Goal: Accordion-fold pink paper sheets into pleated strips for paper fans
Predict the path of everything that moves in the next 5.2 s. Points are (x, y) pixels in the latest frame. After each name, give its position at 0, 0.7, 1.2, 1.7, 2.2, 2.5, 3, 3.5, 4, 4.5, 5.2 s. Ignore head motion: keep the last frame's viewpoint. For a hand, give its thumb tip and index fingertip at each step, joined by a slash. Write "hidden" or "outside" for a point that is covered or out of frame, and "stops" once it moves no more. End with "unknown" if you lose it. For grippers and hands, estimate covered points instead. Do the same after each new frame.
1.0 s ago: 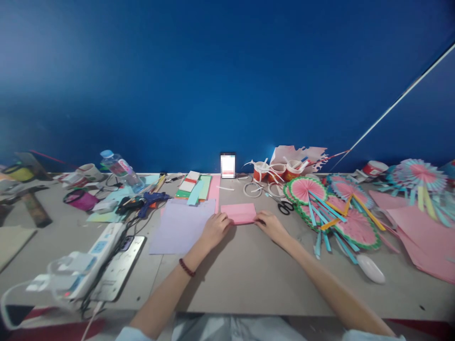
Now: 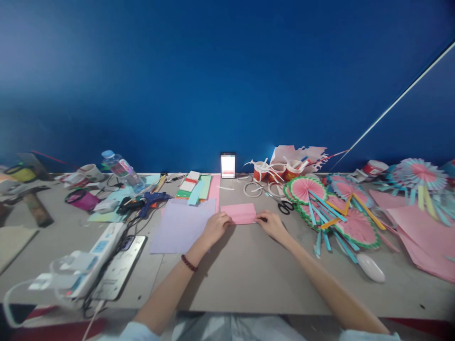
left hand: (230, 221)/(233, 225) (229, 220)/(232, 224) (231, 221)/(233, 222) (232, 221)/(233, 222) (232, 221)/(233, 222) (229, 221)/(231, 220) (226, 220)/(230, 220) (225, 221)/(227, 222) (226, 224)/(229, 223) (224, 221)/(227, 222) (242, 212)/(245, 214)
right hand: (256, 219)/(253, 221) (255, 217)/(253, 218) (255, 217)/(254, 217) (255, 216)/(253, 217) (255, 217)/(253, 218) (256, 218)/(253, 218) (256, 218)/(253, 217) (255, 217)/(253, 218) (256, 218)/(253, 219) (254, 217)/(252, 217) (250, 210)/(246, 211)

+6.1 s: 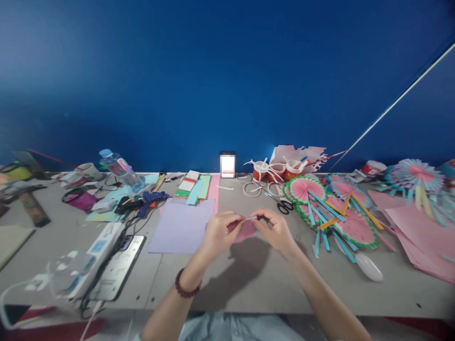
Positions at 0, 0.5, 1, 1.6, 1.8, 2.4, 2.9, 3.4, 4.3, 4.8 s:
left hand: (242, 221)/(246, 226) (241, 223)/(245, 223) (237, 224)/(242, 227) (242, 226)/(245, 222) (238, 224)/(238, 223) (237, 223)/(235, 230) (234, 221)/(231, 211) (238, 225)/(240, 220) (234, 221)/(234, 219) (231, 221)/(227, 228)
right hand: (253, 220)/(250, 218) (256, 219)/(254, 219) (255, 221)/(254, 222) (250, 223)/(249, 225) (254, 223)/(254, 223) (253, 222)/(255, 223) (258, 220)/(258, 220) (255, 223)/(256, 226) (259, 222)/(258, 222) (262, 215)/(256, 227)

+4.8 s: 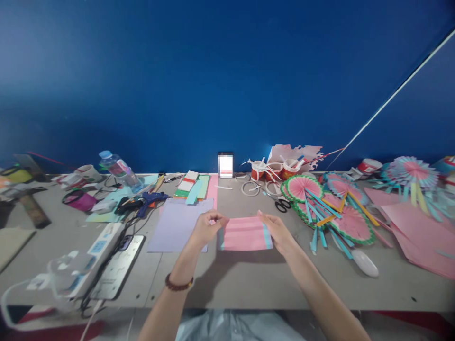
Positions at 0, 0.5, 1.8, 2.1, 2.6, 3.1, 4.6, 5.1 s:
pink paper with light blue edges: (244, 233) (241, 233) (239, 227) (235, 215) (230, 208) (234, 208) stops
left hand: (227, 219)/(224, 226) (226, 217)/(225, 223) (217, 213)/(215, 205) (235, 223)/(237, 225) (230, 226)/(232, 224) (222, 226)/(229, 219) (226, 217)/(227, 219) (226, 217)/(227, 219)
right hand: (257, 213)/(252, 225) (258, 213)/(247, 218) (255, 215)/(249, 220) (244, 227)/(239, 215) (244, 234)/(234, 219) unknown

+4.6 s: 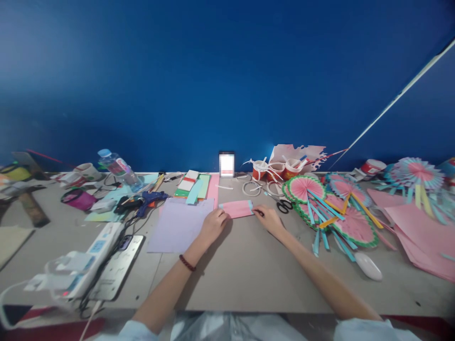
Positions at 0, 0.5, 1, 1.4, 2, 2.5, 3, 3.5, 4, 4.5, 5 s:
pink paper with light blue edges: (237, 208) (237, 208) (237, 210) (241, 221) (245, 231) (248, 234) (246, 236) (247, 234) (246, 233) (247, 229) (247, 229)
left hand: (227, 218)/(228, 220) (227, 218)/(228, 220) (226, 217)/(228, 219) (234, 218)/(237, 218) (241, 220)/(245, 226) (243, 224)/(249, 227) (241, 224)/(246, 230) (240, 227)/(245, 228) (237, 225)/(241, 229) (231, 223)/(231, 217) (232, 225)/(233, 224)
right hand: (255, 211)/(251, 213) (254, 213)/(249, 212) (253, 213)/(250, 211) (252, 211)/(249, 210) (252, 216)/(250, 212) (253, 215)/(253, 216) (250, 219)/(249, 216) (256, 215)/(255, 217) (256, 212)/(257, 217) (259, 212)/(261, 214) (260, 212)/(262, 216)

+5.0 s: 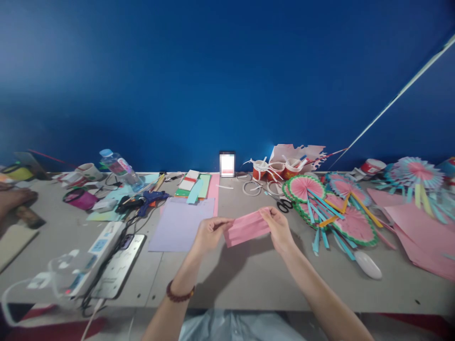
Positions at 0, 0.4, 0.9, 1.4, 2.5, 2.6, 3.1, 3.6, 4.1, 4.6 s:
pink paper with light blue edges: (247, 227) (248, 227) (248, 229) (247, 231) (248, 233) (251, 231) (247, 249) (245, 228) (239, 220) (241, 219)
left hand: (233, 224)/(234, 223) (232, 225)/(233, 223) (232, 225)/(234, 223) (230, 231)/(237, 224) (241, 226)/(242, 230) (240, 225)/(242, 227) (243, 232)/(248, 235) (232, 225)/(234, 222) (224, 213)/(229, 214) (224, 213)/(232, 213)
right hand: (261, 211)/(263, 214) (261, 211)/(263, 214) (262, 211)/(263, 215) (258, 212)/(260, 216) (256, 220)/(257, 221) (263, 221)/(255, 220) (250, 217)/(243, 219) (255, 211)/(253, 210) stops

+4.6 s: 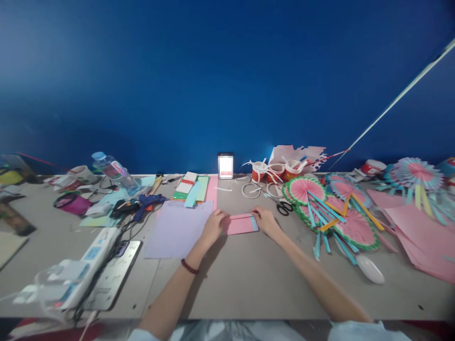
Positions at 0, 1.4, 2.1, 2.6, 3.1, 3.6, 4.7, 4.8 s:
pink paper with light blue edges: (240, 224) (239, 224) (239, 223) (241, 223) (242, 223) (241, 223) (239, 204) (236, 202)
left hand: (223, 217)/(231, 218) (243, 251)/(236, 223) (245, 238)/(233, 219) (230, 220)/(233, 222) (233, 219)/(234, 219) (227, 215)/(230, 218) (223, 209)/(226, 210) (226, 212)/(230, 210)
right hand: (253, 213)/(250, 215) (246, 238)/(246, 220) (248, 238)/(249, 220) (254, 220)/(248, 217) (252, 217)/(250, 219) (253, 214)/(250, 217) (255, 206)/(252, 209) (256, 207)/(252, 208)

